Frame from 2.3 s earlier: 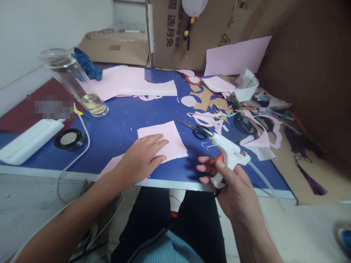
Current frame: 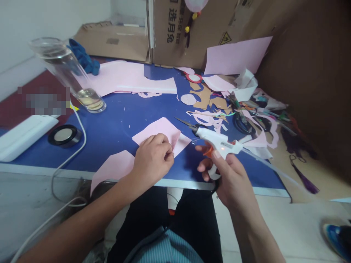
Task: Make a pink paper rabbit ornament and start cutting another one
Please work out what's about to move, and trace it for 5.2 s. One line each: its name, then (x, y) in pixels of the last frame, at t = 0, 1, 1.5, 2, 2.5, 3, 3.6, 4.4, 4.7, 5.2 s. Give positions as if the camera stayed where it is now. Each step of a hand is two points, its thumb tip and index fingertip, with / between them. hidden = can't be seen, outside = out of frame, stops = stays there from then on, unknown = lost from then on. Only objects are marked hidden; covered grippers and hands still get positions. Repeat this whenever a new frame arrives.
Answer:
white hot glue gun: (218, 142) (199, 153) (205, 148) (228, 151) (226, 152) (229, 153) (200, 136) (225, 144) (218, 144) (220, 155)
stack of pink paper squares: (163, 140) (162, 139) (162, 138) (162, 138) (162, 137) (163, 140) (165, 139) (170, 141) stops
left hand: (168, 152)/(169, 157) (168, 152)/(170, 157) (168, 152)/(171, 156) (169, 154)/(178, 149) (169, 154)/(180, 147) (167, 151)/(179, 139) (141, 146)/(152, 131) (163, 159)/(171, 147) (164, 157)/(171, 148) (163, 155)/(169, 150)
right hand: (211, 148)/(203, 148) (197, 161)/(203, 174) (203, 156)/(204, 165) (225, 157)/(217, 168) (224, 159)/(216, 170) (222, 160)/(215, 168) (188, 146)/(188, 137) (217, 150)/(212, 141) (210, 150)/(207, 142) (210, 163)/(200, 161)

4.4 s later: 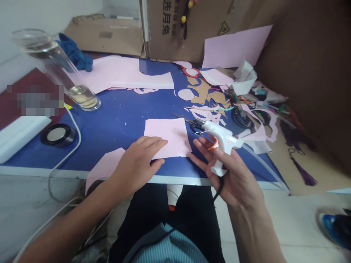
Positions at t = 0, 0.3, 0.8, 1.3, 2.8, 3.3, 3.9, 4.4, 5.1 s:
white hot glue gun: (223, 139) (215, 139) (218, 150) (195, 171) (199, 167) (210, 166) (223, 170) (237, 169) (246, 168)
left hand: (161, 157)/(168, 144) (161, 155)/(168, 145) (160, 152)/(166, 147) (159, 152)/(166, 148) (159, 153)/(167, 149) (160, 153)/(166, 149) (162, 153)/(167, 150) (166, 153)/(168, 149) (183, 178)/(189, 160)
right hand: (214, 145)/(209, 137) (207, 146)/(204, 137) (207, 159)/(198, 157) (187, 181)/(189, 191) (192, 177)/(193, 178) (202, 177)/(207, 187) (215, 181)/(215, 188) (229, 176)/(219, 178) (235, 177)/(224, 176)

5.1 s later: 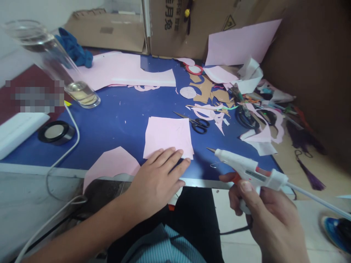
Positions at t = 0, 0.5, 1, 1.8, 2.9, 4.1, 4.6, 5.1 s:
white hot glue gun: (250, 171) (251, 171) (255, 172) (220, 158) (208, 146) (193, 143) (193, 141) (198, 135)
stack of pink paper squares: (168, 138) (168, 140) (171, 148) (168, 148) (165, 140) (153, 128) stops
left hand: (183, 179)/(190, 160) (181, 179)/(190, 163) (172, 163)/(178, 153) (168, 177)/(179, 159) (167, 163)/(175, 156) (159, 143)/(161, 147) stops
right hand: (239, 180)/(226, 178) (240, 180)/(227, 180) (244, 179)/(230, 178) (223, 164)/(207, 162) (209, 150)/(198, 150) (189, 150)/(189, 157) (189, 148)/(191, 156) (192, 142)/(195, 149)

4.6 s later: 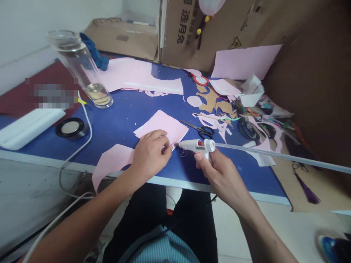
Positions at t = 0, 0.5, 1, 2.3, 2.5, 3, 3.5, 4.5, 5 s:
white hot glue gun: (200, 146) (204, 141) (209, 136) (235, 144) (227, 139) (158, 96) (132, 99) stops
stack of pink paper squares: (161, 131) (161, 131) (161, 131) (162, 131) (162, 132) (163, 136) (163, 136) (164, 128) (205, 87)
left hand: (167, 146)/(168, 150) (166, 146)/(169, 149) (167, 146)/(169, 149) (184, 154)/(190, 143) (188, 154)/(193, 146) (167, 129)/(165, 128) (135, 117)/(135, 116) (154, 144)/(158, 142) (194, 100)/(190, 101)
right hand: (196, 153)/(196, 160) (199, 148)/(200, 154) (203, 141)/(202, 151) (231, 147)/(217, 152) (225, 138)/(210, 143) (156, 94)/(150, 100) (152, 103)/(151, 100) (167, 119)/(177, 118) (213, 96)/(216, 92)

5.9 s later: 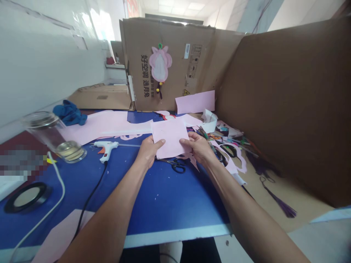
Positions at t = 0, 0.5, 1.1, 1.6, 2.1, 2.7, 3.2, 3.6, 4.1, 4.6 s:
stack of pink paper squares: (171, 138) (174, 140) (176, 148) (174, 155) (175, 160) (174, 165) stops
left hand: (169, 139)/(165, 136) (171, 140)/(168, 137) (172, 142)/(170, 141) (171, 142)/(168, 143) (173, 145)/(171, 142) (177, 149)/(173, 148) (175, 148)/(172, 148) (173, 146)/(171, 150) (173, 144)/(171, 150) (175, 148)/(172, 151)
right hand: (179, 140)/(183, 136) (184, 138)/(187, 133) (184, 139)/(187, 133) (180, 143)/(183, 135) (180, 144)/(182, 135) (177, 148)/(178, 140) (177, 151)/(178, 142) stops

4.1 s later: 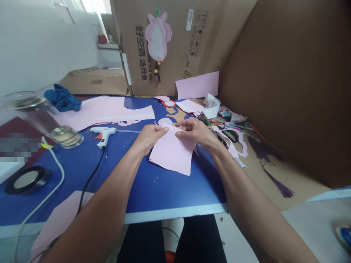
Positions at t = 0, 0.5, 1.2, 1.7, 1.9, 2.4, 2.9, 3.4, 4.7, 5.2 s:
stack of pink paper squares: (173, 150) (173, 150) (171, 134) (169, 128) (171, 123) (164, 116) (153, 109) (146, 103) (141, 103) (138, 101)
black-handled scissors: (176, 151) (176, 151) (176, 151) (176, 151) (176, 151) (176, 151) (169, 150) (167, 139) (147, 127) (140, 130)
left hand: (172, 128)/(169, 134) (174, 132)/(170, 135) (165, 125)/(164, 126) (162, 121)/(162, 120) (168, 127)/(167, 125) (163, 125)/(162, 119) (152, 117)/(148, 109) (145, 114)/(142, 109) (142, 112)/(139, 107) (140, 111)/(137, 105)
right hand: (176, 135)/(177, 127) (175, 137)/(176, 128) (181, 122)/(184, 117) (178, 129)/(180, 120) (180, 126)/(182, 117) (188, 120)/(187, 122) (182, 151)/(175, 147) (177, 145)/(170, 135) (163, 133)/(166, 127) (155, 136)/(157, 132)

